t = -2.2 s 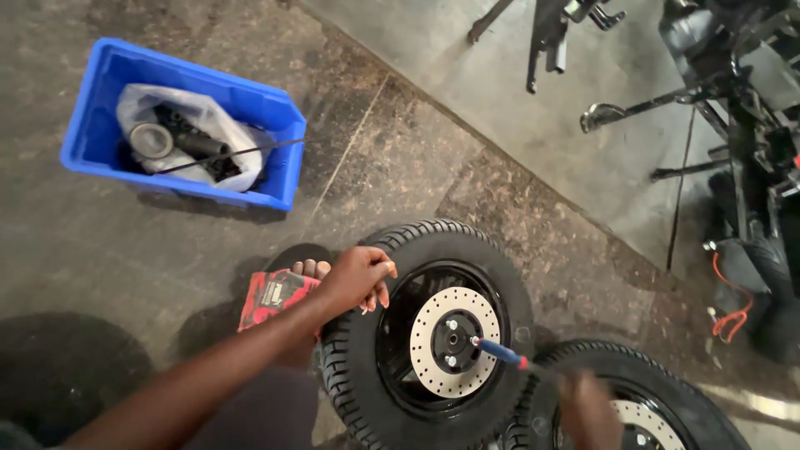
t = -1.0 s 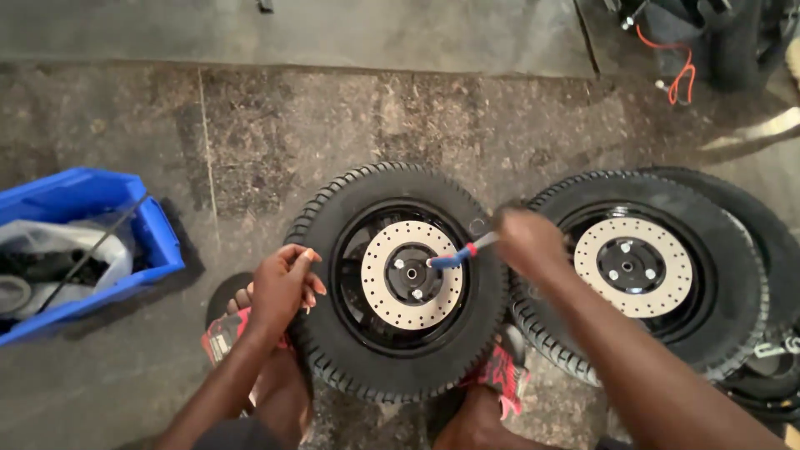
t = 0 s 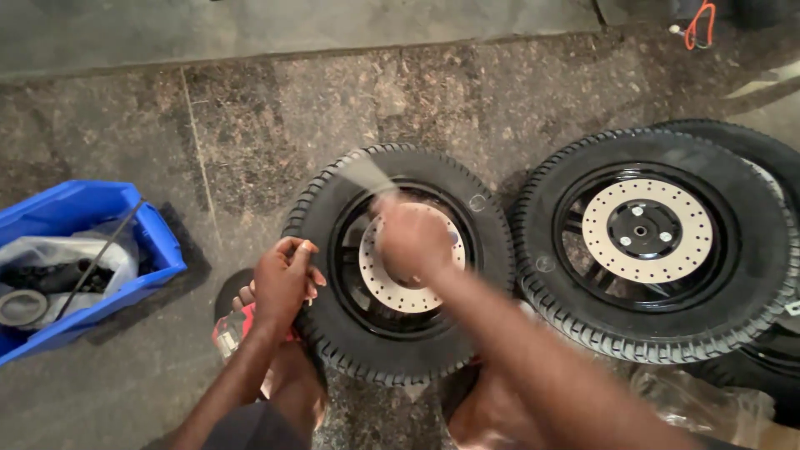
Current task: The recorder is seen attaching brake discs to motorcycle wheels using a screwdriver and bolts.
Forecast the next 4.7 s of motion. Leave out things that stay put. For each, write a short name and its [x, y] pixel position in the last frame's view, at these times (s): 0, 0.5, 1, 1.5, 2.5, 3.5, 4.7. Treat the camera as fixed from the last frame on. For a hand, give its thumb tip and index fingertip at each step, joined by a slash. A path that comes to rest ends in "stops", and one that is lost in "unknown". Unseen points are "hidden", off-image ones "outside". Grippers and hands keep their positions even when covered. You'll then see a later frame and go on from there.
T-handle hex key with blue and red grip: [390, 198] [397, 241] [391, 245] [455, 264] [434, 263] [448, 269] [409, 209]
right hand: [399, 233]/[400, 230] [380, 276]/[369, 266] [398, 292]/[368, 259] [474, 295]/[465, 280] [434, 255]/[418, 291] [440, 225]/[434, 255] [390, 265]/[399, 246]

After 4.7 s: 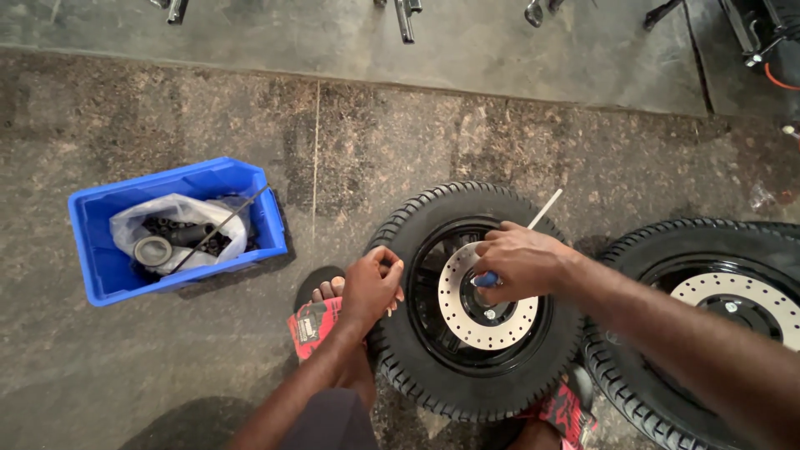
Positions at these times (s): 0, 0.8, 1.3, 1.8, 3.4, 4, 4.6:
T-handle hex key with blue and red grip: [512, 247] [504, 285] [489, 319] [518, 265] [505, 321] [479, 244] [482, 233]
right hand: [482, 296]/[492, 280] [477, 293]/[488, 310] [476, 402]/[477, 374] [541, 247]/[547, 245] [518, 374]/[503, 379] [482, 268]/[468, 266] [486, 298]/[490, 256]

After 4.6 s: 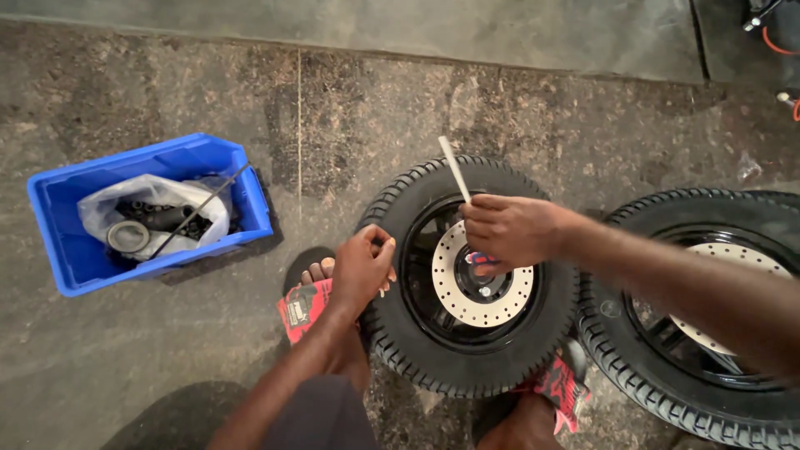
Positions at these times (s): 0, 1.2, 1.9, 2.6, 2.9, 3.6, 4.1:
T-handle hex key with blue and red grip: [470, 207] [460, 294] [509, 275] [519, 256] [449, 263] [446, 242] [454, 275]
right hand: [474, 273]/[478, 231] [440, 343]/[451, 319] [527, 313]/[531, 332] [563, 261]/[554, 246] [406, 295]/[411, 300] [418, 249]/[419, 250] [434, 351]/[421, 323]

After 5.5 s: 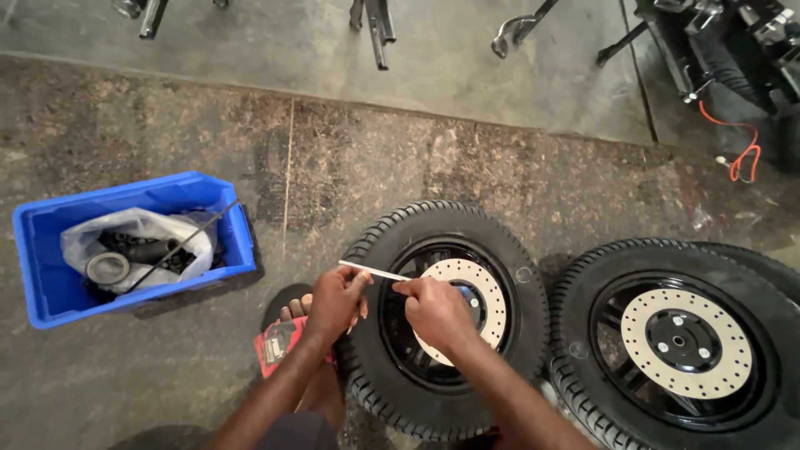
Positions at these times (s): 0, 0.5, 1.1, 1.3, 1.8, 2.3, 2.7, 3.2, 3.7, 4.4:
T-handle hex key with blue and red grip: [415, 281] [408, 284] [429, 260] [433, 268] [427, 262] [451, 258] [445, 257] [462, 257] [472, 299] [442, 346]
right hand: [410, 298]/[395, 294] [378, 293]/[351, 265] [402, 247]/[391, 214] [443, 261]/[398, 258] [457, 315]/[435, 278] [446, 314]/[446, 277] [442, 311]/[436, 273] [451, 284]/[457, 292] [472, 332]/[474, 331] [464, 346]/[454, 340]

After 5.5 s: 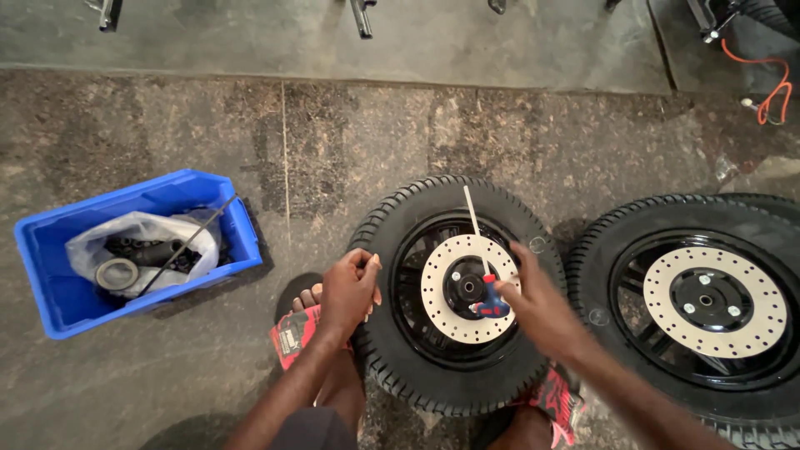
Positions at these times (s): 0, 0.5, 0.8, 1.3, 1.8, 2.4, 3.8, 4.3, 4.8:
T-handle hex key with blue and red grip: [486, 273] [525, 304] [457, 326] [522, 335] [507, 279] [438, 243] [521, 297] [455, 250] [507, 351]
right hand: [495, 289]/[506, 253] [555, 297]/[552, 293] [446, 370]/[443, 359] [549, 380]/[531, 359] [504, 254]/[510, 257] [409, 238]/[402, 242] [526, 285]/[535, 297] [424, 237]/[421, 229] [496, 429]/[493, 430]

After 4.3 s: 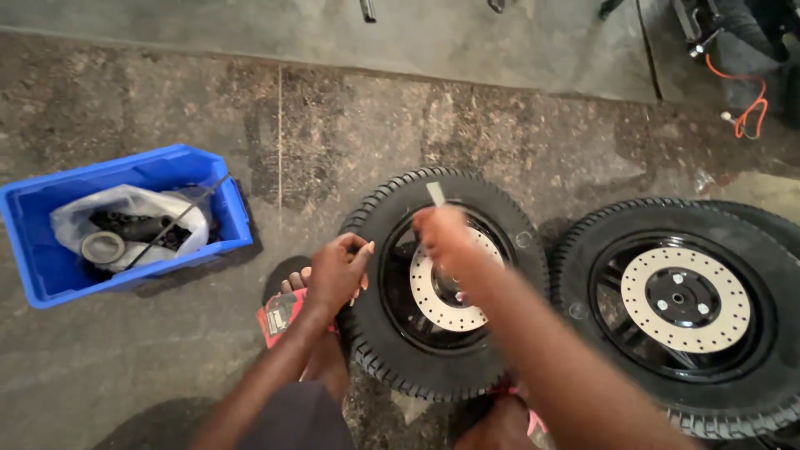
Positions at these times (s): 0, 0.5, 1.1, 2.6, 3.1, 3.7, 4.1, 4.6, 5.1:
T-handle hex key with blue and red grip: [450, 238] [494, 341] [510, 321] [446, 237] [441, 248] [472, 327] [469, 314] [460, 314] [451, 325]
right hand: [421, 223]/[418, 215] [480, 414]/[477, 416] [530, 356]/[522, 336] [442, 280]/[445, 260] [445, 294]/[443, 272] [466, 336]/[483, 359] [472, 313]/[449, 339] [439, 348]/[463, 329] [422, 362]/[443, 328]

